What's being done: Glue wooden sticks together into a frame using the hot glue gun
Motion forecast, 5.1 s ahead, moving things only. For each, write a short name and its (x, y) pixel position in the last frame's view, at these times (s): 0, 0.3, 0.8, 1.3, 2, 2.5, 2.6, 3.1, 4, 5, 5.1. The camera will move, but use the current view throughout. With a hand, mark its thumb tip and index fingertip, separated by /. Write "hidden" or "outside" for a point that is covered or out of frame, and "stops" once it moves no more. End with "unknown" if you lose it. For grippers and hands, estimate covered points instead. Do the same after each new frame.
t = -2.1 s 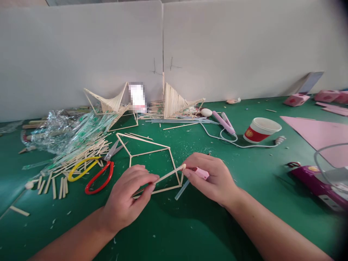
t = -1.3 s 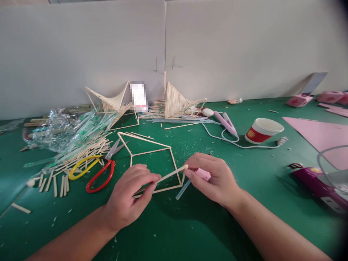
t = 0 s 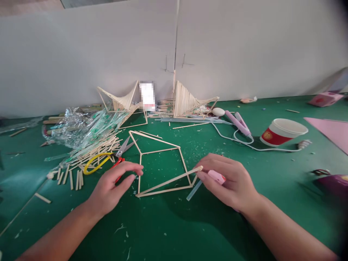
left hand: (134, 176)/(143, 171) (137, 185)/(144, 184) (133, 192)/(141, 192) (140, 189)/(141, 194) (143, 190)/(142, 193) (143, 189)/(144, 194) (144, 189)/(143, 194) stops

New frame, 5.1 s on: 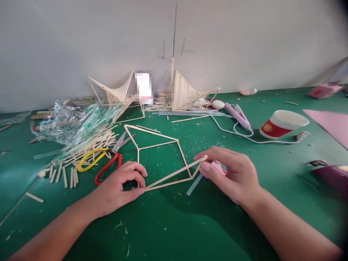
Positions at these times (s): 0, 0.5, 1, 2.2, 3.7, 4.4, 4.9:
right hand: (201, 162)/(197, 164) (202, 161)/(198, 162) (200, 162)/(196, 161) (199, 162)/(196, 159) (205, 164)/(206, 152) (208, 165)/(204, 156) (210, 165)/(206, 156)

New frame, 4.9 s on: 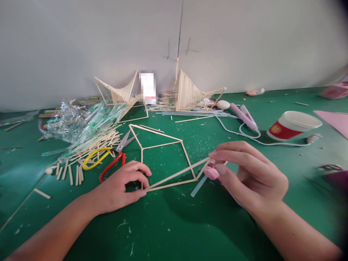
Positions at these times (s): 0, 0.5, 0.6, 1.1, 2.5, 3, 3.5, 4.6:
left hand: (145, 190)/(147, 191) (144, 190)/(146, 191) (141, 187)/(147, 189) (136, 190)/(139, 192) (141, 194)/(143, 193) (143, 194)/(143, 193) (144, 191)/(143, 193) (144, 191)/(143, 193)
right hand: (216, 167)/(213, 158) (218, 168)/(217, 154) (219, 168)/(219, 152) (224, 162)/(220, 148) (219, 164)/(213, 154) (212, 166)/(210, 154) (210, 162)/(208, 154) (221, 149)/(220, 144)

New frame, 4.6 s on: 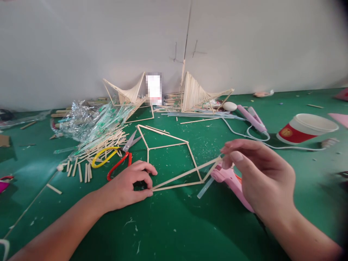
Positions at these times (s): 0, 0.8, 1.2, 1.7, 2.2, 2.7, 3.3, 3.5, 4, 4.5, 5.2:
right hand: (230, 152)/(229, 147) (233, 150)/(239, 149) (244, 141)/(241, 134) (235, 143)/(235, 151) (234, 145)/(237, 150) (236, 145)/(241, 154) (236, 147)/(244, 154) (237, 146)/(247, 155) (255, 135)/(253, 141) (221, 156)/(219, 154) (260, 131)/(267, 139)

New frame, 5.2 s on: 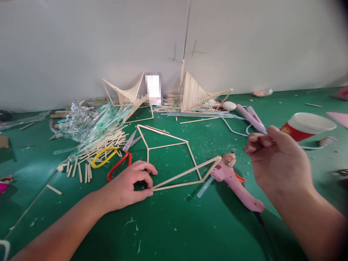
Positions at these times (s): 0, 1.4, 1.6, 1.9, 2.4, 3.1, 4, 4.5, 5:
right hand: (259, 130)/(266, 138) (220, 164)/(222, 152) unknown

